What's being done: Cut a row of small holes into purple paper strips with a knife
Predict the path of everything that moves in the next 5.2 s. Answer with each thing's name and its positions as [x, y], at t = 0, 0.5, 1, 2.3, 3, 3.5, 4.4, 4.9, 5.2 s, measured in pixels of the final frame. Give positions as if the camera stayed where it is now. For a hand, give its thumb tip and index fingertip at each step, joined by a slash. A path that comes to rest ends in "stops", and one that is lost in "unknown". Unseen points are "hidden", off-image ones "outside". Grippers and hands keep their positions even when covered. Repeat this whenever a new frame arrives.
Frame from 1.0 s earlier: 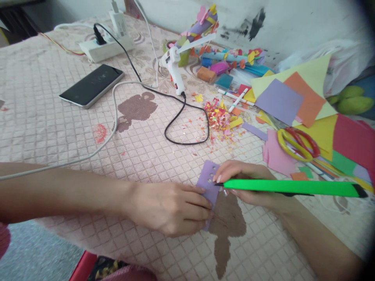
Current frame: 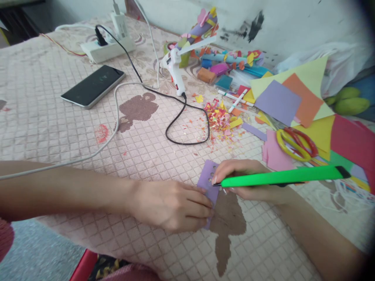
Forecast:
green utility knife: [281, 177] [282, 178] [282, 179] [294, 195] [291, 193] [295, 199] [297, 208] stops
left hand: [203, 229]/[205, 226] [203, 230]/[203, 228] [203, 229]/[203, 227] [205, 202]/[218, 177] [201, 204]/[219, 174] [202, 203]/[219, 176] [205, 204]/[233, 166] [206, 203]/[228, 174] [206, 203]/[228, 173]
right hand: [223, 190]/[215, 183] [222, 191]/[215, 183] [223, 191]/[215, 184] [221, 194]/[214, 189] [222, 193]/[218, 191] stops

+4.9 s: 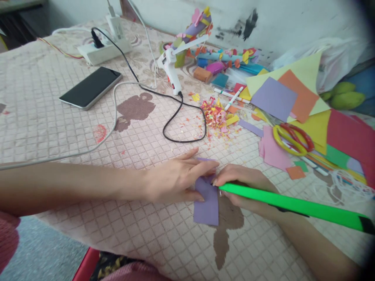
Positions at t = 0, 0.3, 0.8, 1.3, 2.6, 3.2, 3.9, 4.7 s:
left hand: [204, 199]/[224, 169] [204, 199]/[225, 169] [204, 200]/[219, 175] [206, 201]/[222, 175] [205, 197]/[219, 180] [204, 198]/[214, 182] [189, 214]/[214, 204] [191, 220]/[212, 200]

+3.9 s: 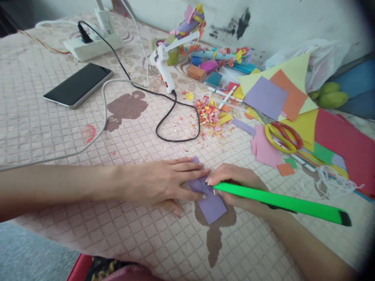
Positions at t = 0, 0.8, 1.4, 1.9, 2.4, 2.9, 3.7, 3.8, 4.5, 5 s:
green utility knife: [279, 201] [279, 201] [280, 200] [279, 200] [280, 200] [279, 199] [281, 201] [282, 203] [284, 206] [284, 209]

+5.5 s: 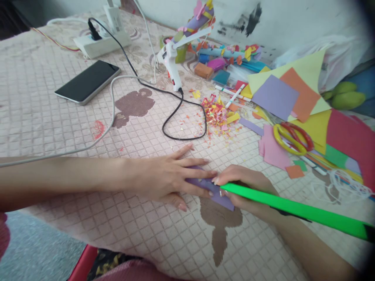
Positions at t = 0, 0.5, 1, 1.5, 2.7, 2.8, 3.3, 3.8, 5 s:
green utility knife: [294, 208] [295, 208] [296, 212] [296, 215] [298, 220] [298, 220] [296, 218] stops

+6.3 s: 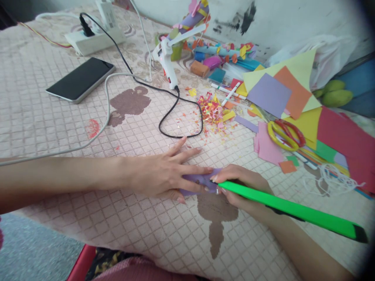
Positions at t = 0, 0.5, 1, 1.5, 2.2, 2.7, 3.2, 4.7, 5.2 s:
left hand: [184, 198]/[209, 193] [183, 198]/[209, 194] [184, 199]/[209, 194] [182, 193]/[205, 193] [183, 197]/[206, 195] [185, 199]/[208, 194] [183, 206]/[208, 195] stops

